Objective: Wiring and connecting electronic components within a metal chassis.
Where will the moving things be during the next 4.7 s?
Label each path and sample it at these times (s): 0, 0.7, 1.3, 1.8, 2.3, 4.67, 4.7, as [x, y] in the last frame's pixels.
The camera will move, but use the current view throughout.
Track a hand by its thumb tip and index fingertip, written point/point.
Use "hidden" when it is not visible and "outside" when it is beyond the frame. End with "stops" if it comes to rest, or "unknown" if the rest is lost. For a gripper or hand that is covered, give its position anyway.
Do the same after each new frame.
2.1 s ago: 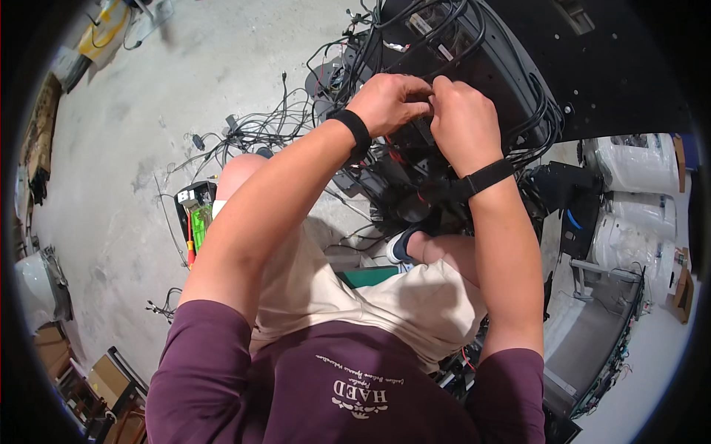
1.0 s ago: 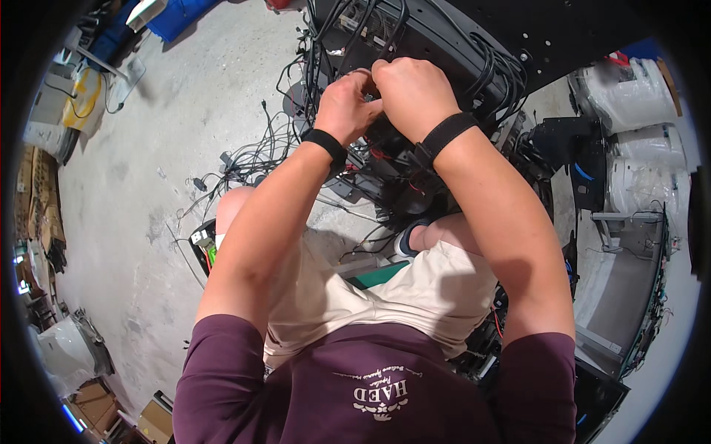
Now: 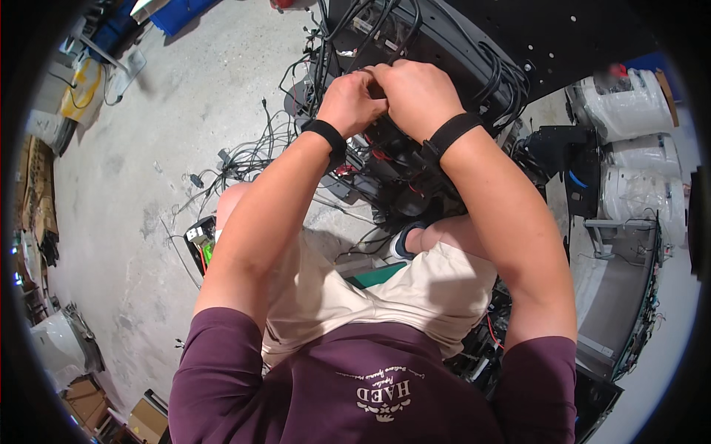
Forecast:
right hand: [388, 91]/[389, 86] [388, 86]/[399, 83] [396, 88]/[392, 81] [393, 99]/[385, 93] [391, 94]/[389, 90] [403, 87]/[400, 74] [405, 86]/[403, 73]

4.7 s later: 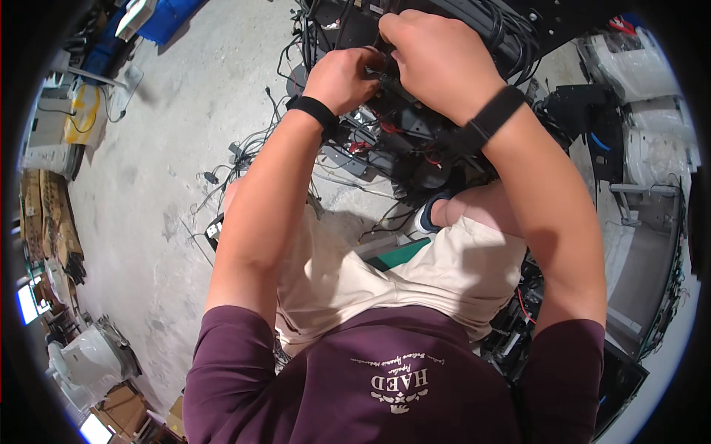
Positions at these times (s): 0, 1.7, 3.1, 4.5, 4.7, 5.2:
black-handled screwdriver: [384, 47] [451, 169] [447, 167] [426, 165] [472, 171] hidden
small square black electronic module: [377, 69] [343, 85] [336, 79] hidden hidden hidden
left hand: [381, 81]/[381, 65] [364, 101]/[338, 91] [333, 94]/[333, 89] [171, 163]/[180, 148] [241, 94]/[282, 74] [362, 95]/[363, 102]
right hand: [400, 50]/[396, 38] [447, 174]/[451, 163] [446, 172]/[448, 162] [439, 152]/[437, 140] [498, 160]/[498, 150] unknown

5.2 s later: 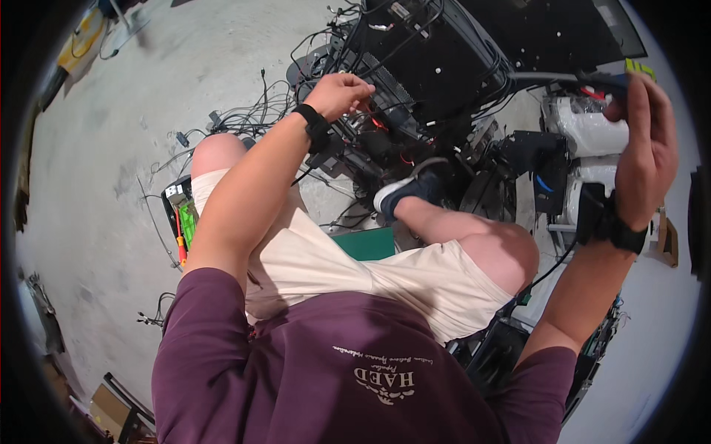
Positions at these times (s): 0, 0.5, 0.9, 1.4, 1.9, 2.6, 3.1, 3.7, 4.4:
black-handled screwdriver: [584, 80] [401, 114] [409, 79] [424, 71] [432, 92] hidden hidden hidden hidden
green-topped stool: [364, 244] [370, 239] [379, 238] [365, 233] stops
left hand: [373, 88]/[369, 94] [355, 251]/[353, 239] [358, 260]/[357, 253] [361, 187]/[359, 181] [356, 133]/[354, 125] [364, 85]/[364, 63] [371, 85]/[371, 72] [374, 76]/[373, 63] [385, 50]/[380, 53]
right hand: [632, 89]/[623, 72] [416, 125]/[415, 102] [421, 89]/[425, 67] [440, 58]/[441, 58] [440, 79]/[445, 76] [396, 47]/[401, 45] [401, 50]/[398, 49] [389, 49]/[387, 43] [387, 45]/[382, 41]

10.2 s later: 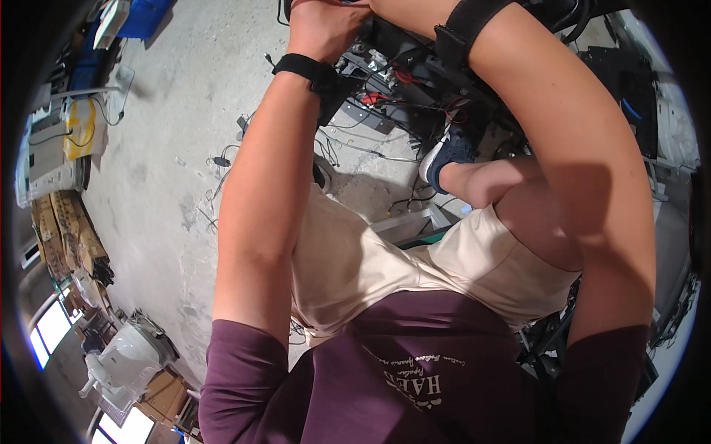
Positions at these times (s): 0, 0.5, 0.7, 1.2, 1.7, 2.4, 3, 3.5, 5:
black-handled screwdriver: hidden hidden outside [425, 127] [439, 119] [413, 109] [514, 116] [441, 82] [673, 192]
small square black electronic module: hidden [360, 24] [351, 44] [159, 172] [211, 253] [177, 232] [401, 61] [367, 67] hidden
left hand: outside [367, 45]/[369, 18] [358, 67]/[355, 28] [157, 197]/[152, 142] [203, 263]/[209, 246] [165, 246]/[171, 218] [408, 94]/[387, 44] [372, 110]/[320, 35] [220, 62]/[214, 45]
right hand: outside outside outside [458, 82]/[450, 65] [461, 78]/[460, 74] [459, 76]/[429, 49] [480, 25]/[441, 39] [396, 108]/[375, 50] unknown

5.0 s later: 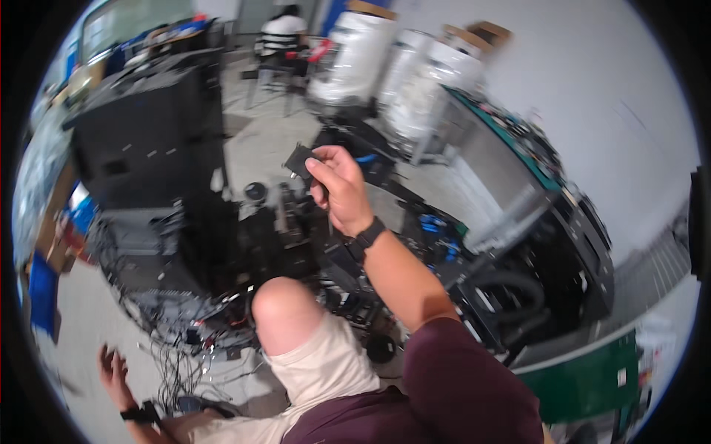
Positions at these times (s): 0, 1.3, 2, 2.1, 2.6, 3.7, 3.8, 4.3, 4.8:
black-handled screwdriver: [328, 209] hidden [300, 206] [281, 215] [196, 322] [205, 319] [203, 324] [240, 322] hidden
thin black cable: hidden hidden hidden hidden hidden hidden hidden [235, 328] [222, 298]
left hand: [115, 357]/[106, 346] [124, 373]/[130, 371] [137, 333]/[141, 329] [144, 331]/[147, 327] [195, 341]/[185, 335] [201, 341]/[199, 339] [197, 340]/[195, 334] [243, 344]/[241, 329] [227, 339]/[225, 324]
right hand: [309, 173]/[310, 160] [399, 206]/[397, 210] [312, 170]/[293, 166] [290, 164]/[271, 155] [172, 299]/[171, 293] [200, 309]/[193, 306] [202, 313]/[193, 311] [221, 307]/[194, 294] [226, 260]/[216, 246]

